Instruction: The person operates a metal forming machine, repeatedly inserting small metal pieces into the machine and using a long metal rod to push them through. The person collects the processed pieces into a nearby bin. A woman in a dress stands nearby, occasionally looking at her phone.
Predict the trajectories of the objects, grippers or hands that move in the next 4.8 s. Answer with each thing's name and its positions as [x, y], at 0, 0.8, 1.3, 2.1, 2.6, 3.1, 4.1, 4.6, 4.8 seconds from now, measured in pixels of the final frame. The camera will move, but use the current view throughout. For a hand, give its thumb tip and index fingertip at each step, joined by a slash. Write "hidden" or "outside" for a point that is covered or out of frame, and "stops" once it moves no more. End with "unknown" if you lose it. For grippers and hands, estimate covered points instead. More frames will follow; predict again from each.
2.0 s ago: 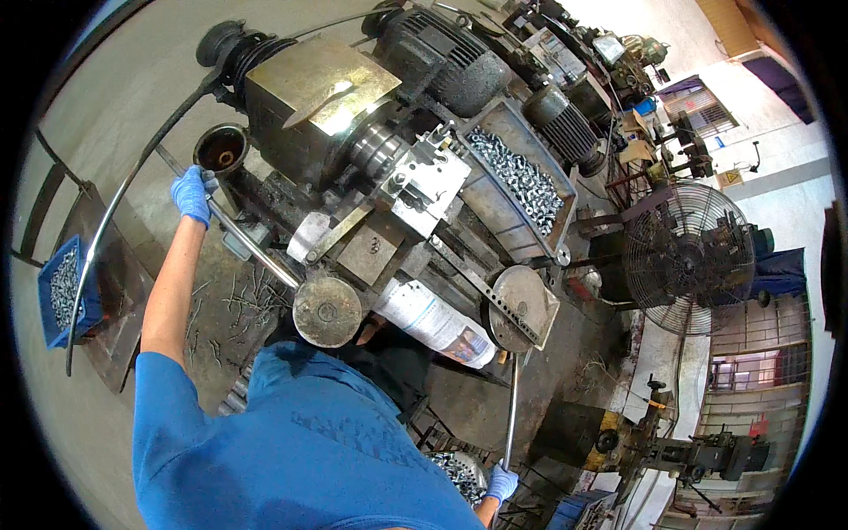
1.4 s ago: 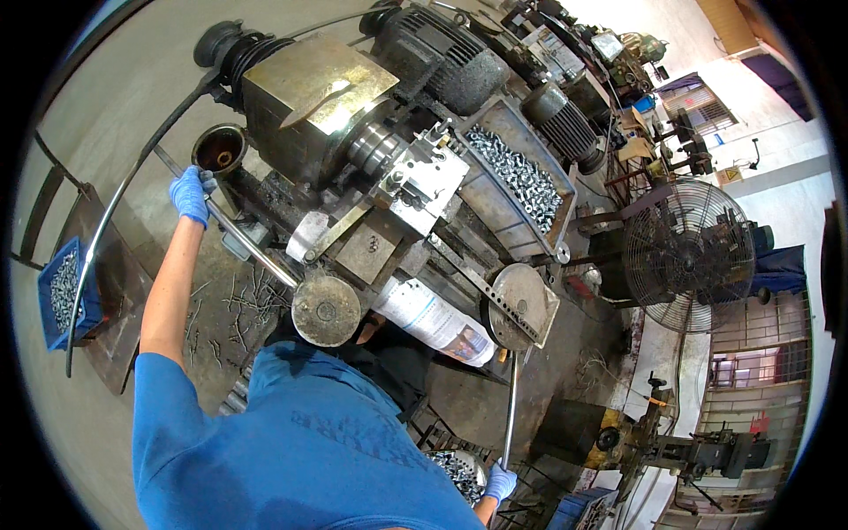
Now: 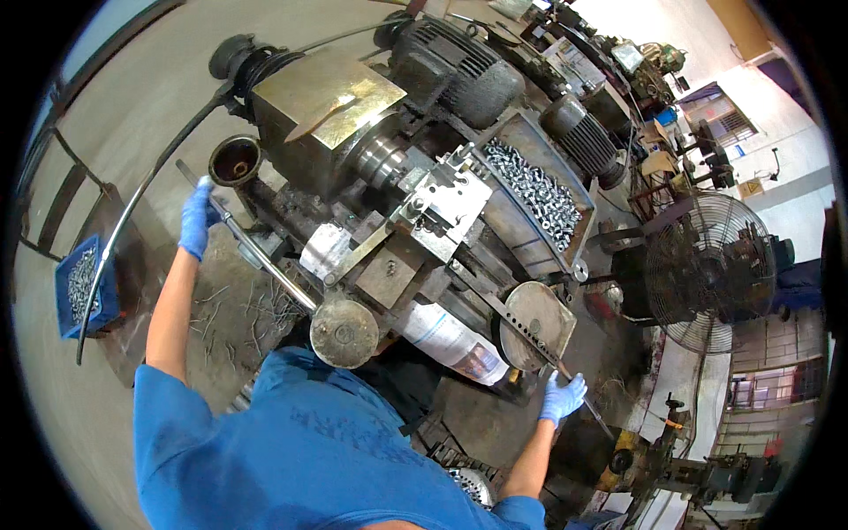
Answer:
long steel clamping lever: [132, 203] [132, 203] [132, 203] [160, 233] [160, 226] [147, 245] stops
long steel feed lever with perforated link: [578, 391] [568, 410] stops
small metal fitting: hidden hidden hidden [413, 171] [411, 172] [380, 225] [409, 282] [541, 233] hidden
left hand: [205, 179]/[215, 188] [256, 250]/[251, 241] [214, 241]/[215, 229] [163, 234]/[150, 242] [180, 217]/[158, 202] [358, 229]/[350, 216] [381, 282]/[412, 285] [324, 232]/[333, 230] [291, 168]/[284, 136]
right hand: [555, 375]/[583, 374] [514, 396]/[519, 394] [501, 271]/[507, 263] [376, 180]/[404, 189] [382, 183]/[408, 193] [361, 261]/[380, 243] [396, 329]/[399, 300] [529, 234]/[540, 240] [524, 227]/[541, 223]

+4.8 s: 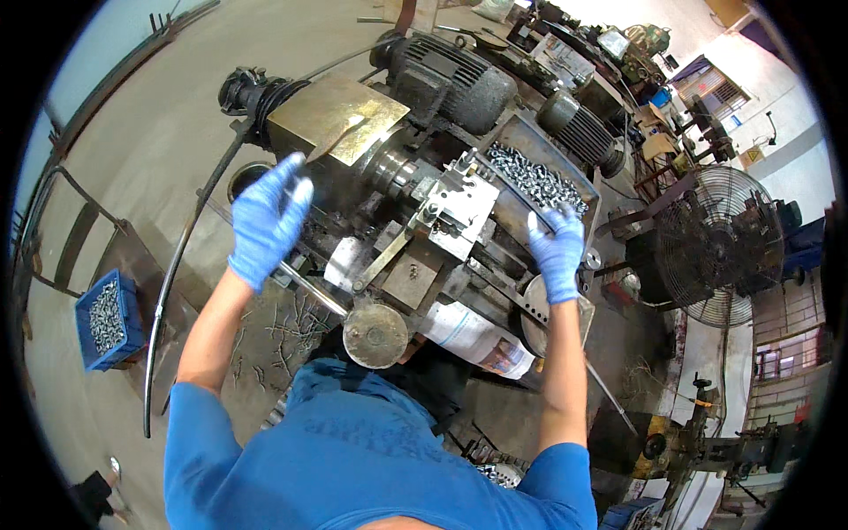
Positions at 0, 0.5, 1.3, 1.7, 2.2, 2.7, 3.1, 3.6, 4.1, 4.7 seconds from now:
wooden-handled brush: [335, 136] [382, 175] [359, 166] [377, 192] [363, 201] [381, 201] [367, 202] [402, 205] [392, 201] [362, 189]
left hand: [310, 188]/[300, 160] [363, 196]/[363, 175] [349, 188]/[346, 171] [374, 213]/[373, 195] [358, 217]/[358, 199] [376, 219]/[376, 200] [369, 219]/[368, 203] [396, 216]/[396, 206] [387, 214]/[387, 203] [354, 209]/[354, 193]
right hand: [530, 220]/[546, 214] [497, 327]/[498, 314] [487, 328]/[487, 321] [486, 316]/[483, 312] [474, 294]/[472, 290] [494, 313]/[491, 312] [476, 329]/[477, 323] [458, 322]/[456, 298] [492, 351]/[498, 338] [503, 349]/[506, 339]

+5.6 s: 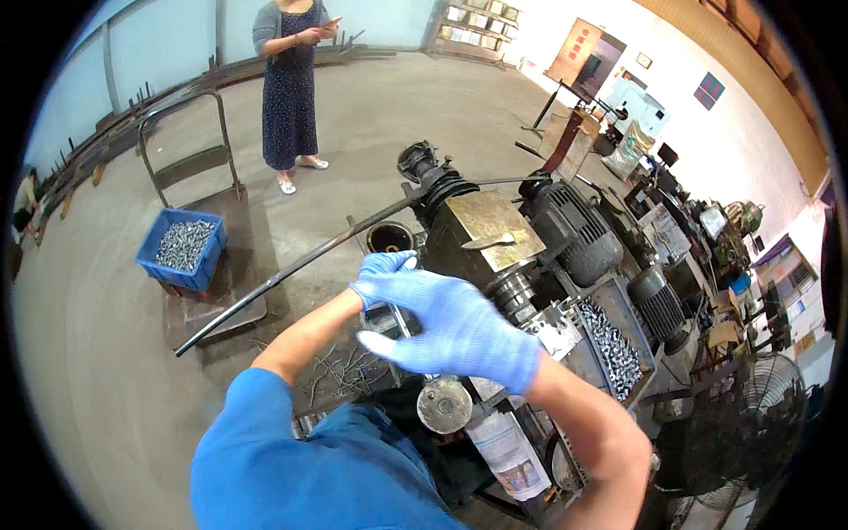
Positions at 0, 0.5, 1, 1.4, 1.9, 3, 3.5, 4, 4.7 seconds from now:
steel feed lever with round hub: [396, 315] [394, 321] [394, 320] [392, 321] [408, 327] [393, 321] [382, 319] [357, 276] [377, 318]
long steel feed lever with perforated link: [585, 494] [585, 494] [589, 498] [590, 500] [615, 516] [588, 504] [584, 525] outside outside
left hand: [414, 262]/[415, 258] [409, 286]/[402, 284] [408, 285]/[401, 282] [408, 286]/[401, 284] [404, 286]/[400, 283] [403, 285]/[401, 283] [400, 276]/[398, 271] [383, 252]/[382, 251] [395, 275]/[394, 270]
right hand: [391, 342]/[388, 293] outside [522, 472]/[527, 445] [603, 490]/[611, 487] [594, 515]/[595, 519] [579, 516]/[596, 521] outside outside outside

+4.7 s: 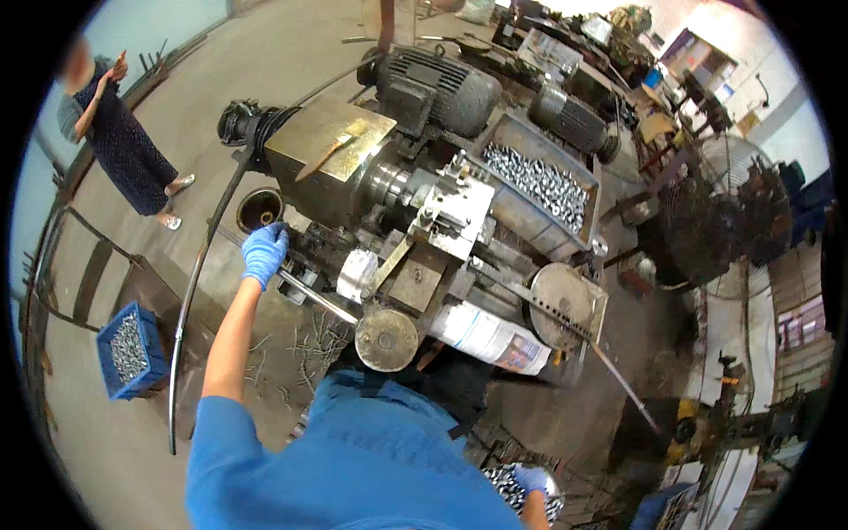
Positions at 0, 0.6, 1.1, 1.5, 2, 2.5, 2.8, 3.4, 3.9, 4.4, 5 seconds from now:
long steel clamping lever: [191, 289] [191, 289] [191, 289] [191, 289] [191, 289] [193, 285] [189, 295] [162, 252] [169, 266] stops
long steel feed lever with perforated link: [623, 383] [623, 383] [623, 383] [623, 383] [623, 383] [623, 383] [623, 383] [623, 383] [623, 383] [622, 382] [590, 403]
small metal fitting: hidden hidden [454, 302] [452, 292] [428, 252] [416, 194] [415, 189] [413, 194] [420, 194] [420, 194] hidden
left hand: [284, 231]/[282, 226] [305, 238]/[306, 227] [454, 312]/[462, 287] [442, 286]/[461, 266] [377, 250]/[390, 231] [191, 285]/[185, 274] [200, 290]/[190, 278] [145, 278]/[142, 266] [292, 283]/[281, 279] [264, 269]/[259, 271] [242, 226]/[244, 232]
right hand: [515, 466]/[528, 473] [546, 451]/[553, 456] [422, 365]/[438, 324] [423, 343]/[436, 306] [410, 294]/[418, 268] [389, 216]/[423, 212] [385, 212]/[417, 208] [379, 214]/[415, 215] [506, 242]/[515, 240] [602, 385]/[623, 370] [597, 457]/[601, 465]

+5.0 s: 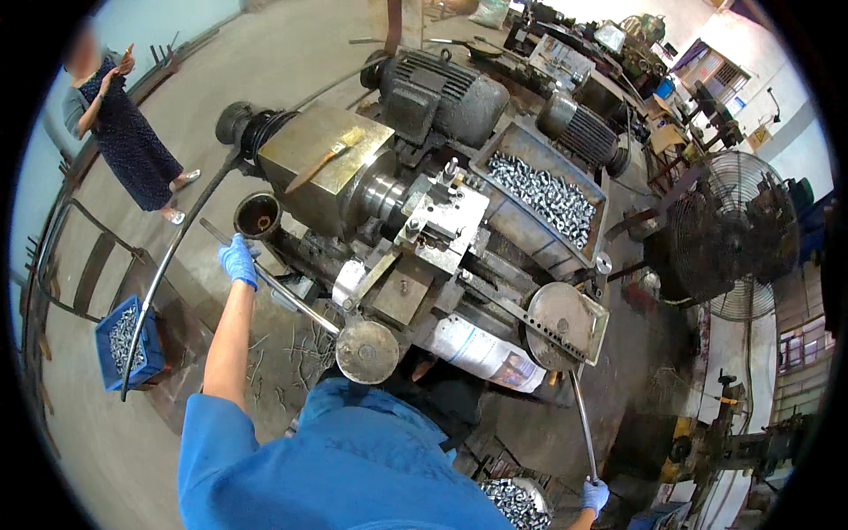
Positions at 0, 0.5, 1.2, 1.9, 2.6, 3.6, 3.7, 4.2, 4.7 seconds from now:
long steel feed lever with perforated link: [584, 421] [574, 425] [572, 426] stops
right hand: [589, 475]/[592, 484] [573, 488]/[574, 501] [570, 489]/[571, 503] [567, 491]/[568, 504] [565, 491]/[565, 507] [560, 495]/[561, 508] stops

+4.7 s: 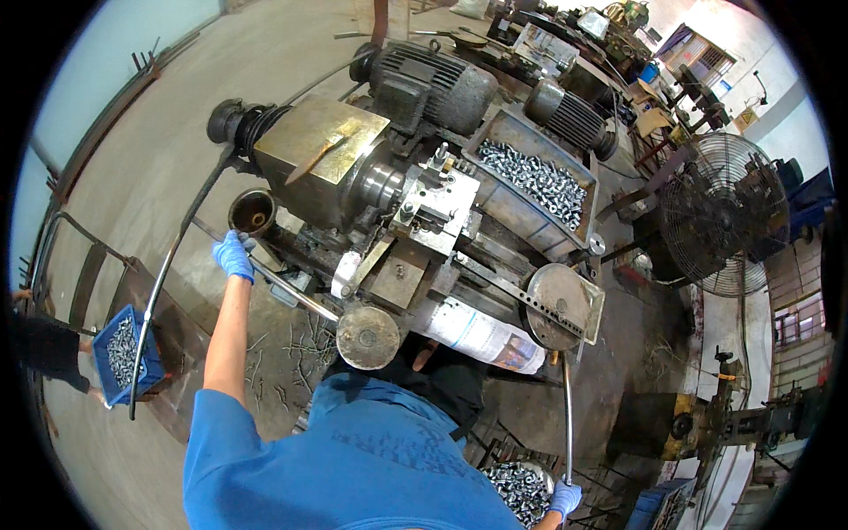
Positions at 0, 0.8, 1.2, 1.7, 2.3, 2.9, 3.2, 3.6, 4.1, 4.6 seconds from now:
long steel clamping lever: [160, 276] [160, 276] [160, 276] [160, 276] [160, 276] [160, 276] [160, 268] [194, 291] [190, 264] [185, 242]
long steel feed lever with perforated link: [568, 408] [567, 407] [572, 405] [620, 348] [626, 353] stops
small metal fitting: hidden hidden hidden [411, 195] [411, 195] [411, 195] [411, 195] [405, 189] [442, 176] hidden
left hand: [232, 229]/[236, 232] [232, 229]/[236, 231] [230, 231]/[233, 233] [232, 236]/[242, 242] [290, 293]/[286, 291] [233, 275]/[230, 267] [176, 231]/[173, 223] [201, 286]/[188, 297] [199, 263]/[196, 265] [192, 254]/[186, 265]
right hand: [564, 478]/[565, 490] [561, 472]/[563, 488] [569, 407]/[588, 404] [601, 341]/[630, 334] [567, 362]/[573, 359] [458, 269]/[475, 253] [402, 223]/[418, 208] [372, 209]/[406, 206] [424, 179]/[439, 193] [598, 303]/[602, 301]

